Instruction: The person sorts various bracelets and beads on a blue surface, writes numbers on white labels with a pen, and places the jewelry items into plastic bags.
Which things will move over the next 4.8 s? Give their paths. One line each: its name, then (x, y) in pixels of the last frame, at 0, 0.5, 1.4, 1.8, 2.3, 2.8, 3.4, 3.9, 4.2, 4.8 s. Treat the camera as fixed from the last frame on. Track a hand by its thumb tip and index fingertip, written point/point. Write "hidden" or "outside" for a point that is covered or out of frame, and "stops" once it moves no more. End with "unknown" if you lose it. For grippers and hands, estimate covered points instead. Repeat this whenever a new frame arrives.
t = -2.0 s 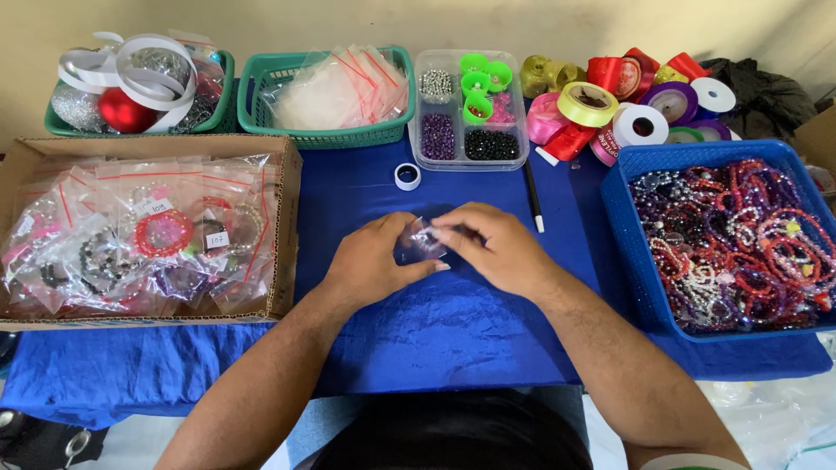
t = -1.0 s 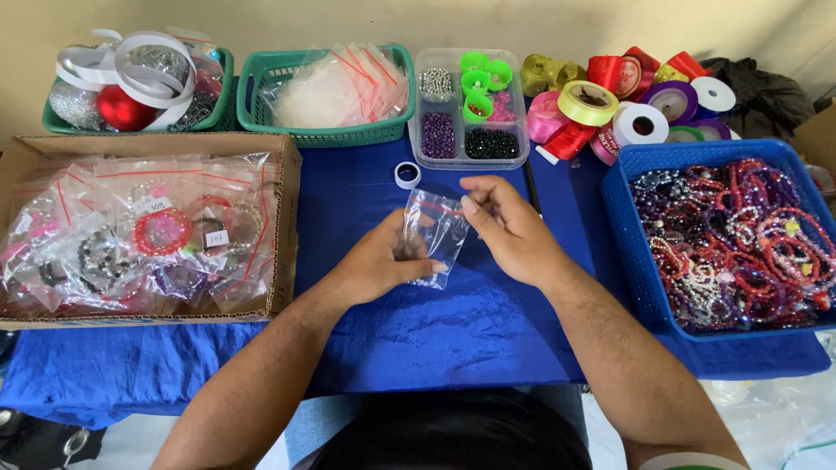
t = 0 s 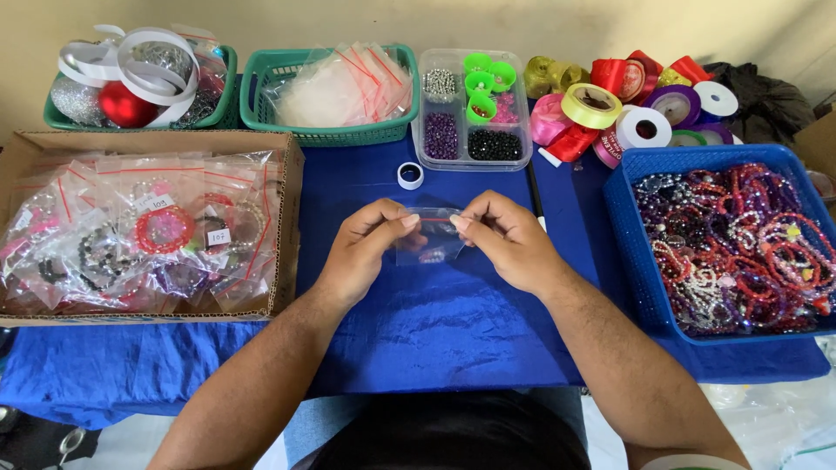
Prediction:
small clear zip bag containing a beaded ring: (428, 236) (432, 257) (437, 253) (432, 244) (407, 235) (334, 212) (315, 179) (343, 180) stops
left hand: (407, 221)/(409, 228) (419, 232)/(425, 229) (419, 227)/(432, 233) (406, 217)/(418, 224) (398, 221)/(390, 207) (457, 285)/(452, 239) (458, 292)/(456, 253) (437, 263)/(428, 231) (427, 259)/(423, 240) (444, 235)/(439, 225)
right hand: (462, 226)/(465, 228) (453, 238)/(456, 239) (445, 233)/(447, 236) (460, 219)/(462, 228) (436, 263)/(426, 236) (363, 261)/(349, 222) (334, 212)/(325, 182) (401, 215)/(397, 174) (594, 190)/(597, 171) (691, 183)/(700, 179)

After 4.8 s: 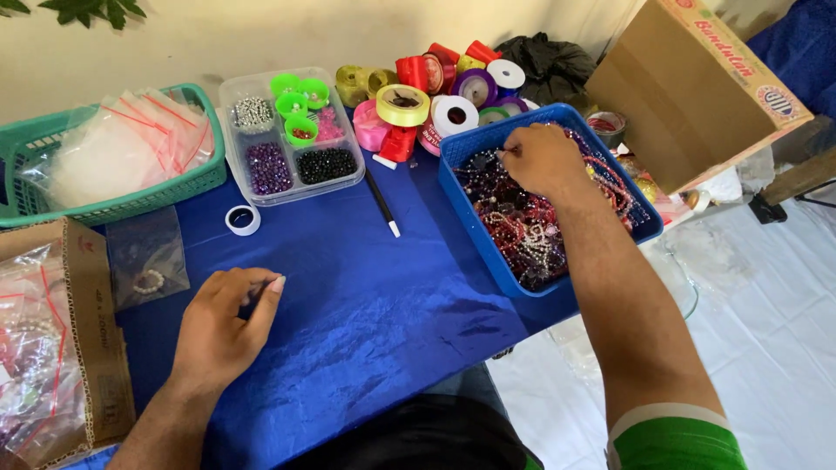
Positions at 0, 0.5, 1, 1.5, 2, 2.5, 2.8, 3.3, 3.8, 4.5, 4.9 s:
black and silver beaded bracelet: hidden (478, 161) (318, 241) (280, 289) (282, 298) (283, 294) (284, 291) hidden hidden hidden hidden
small clear zip bag: hidden hidden hidden hidden hidden hidden (99, 113) (277, 299) (294, 317) (279, 322) (276, 327)
left hand: (280, 289)/(273, 280) (272, 295)/(265, 287) (252, 303)/(243, 271) (255, 301)/(246, 282) (157, 185)/(136, 172) (150, 161)/(144, 154) (106, 118)/(101, 122) (238, 273)/(260, 279) (288, 302)/(284, 288) (271, 289)/(277, 280) (271, 289)/(274, 275)
right hand: (503, 158)/(510, 151) (488, 149)/(495, 145) (319, 226)/(323, 215) (289, 278)/(298, 261) (290, 282)/(300, 270) (293, 281)/(300, 268) (292, 272)/(301, 263) (298, 248)/(283, 264) (283, 281)/(310, 291) (293, 272)/(294, 272) (295, 280)/(298, 288)

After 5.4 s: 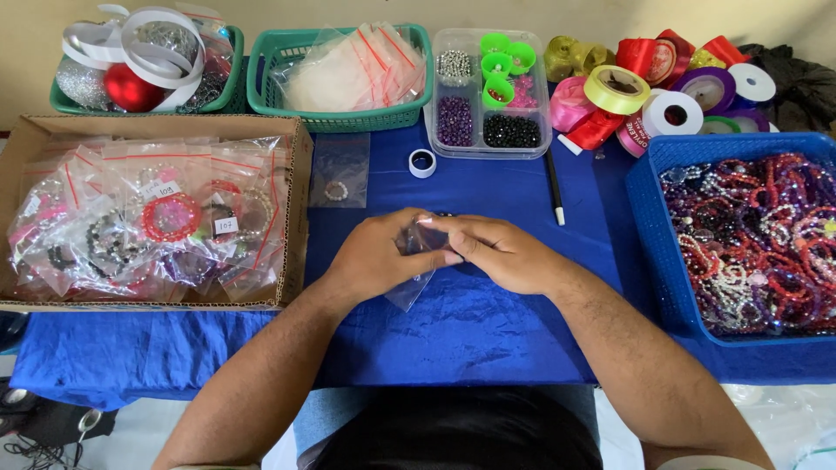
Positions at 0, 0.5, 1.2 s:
small clear zip bag: (413, 265) (406, 239) (423, 247)
left hand: (452, 261)/(440, 226) (430, 220)/(411, 202) (439, 233)/(432, 216)
right hand: (453, 238)/(428, 224) (450, 261)/(454, 214) (470, 214)/(463, 211)

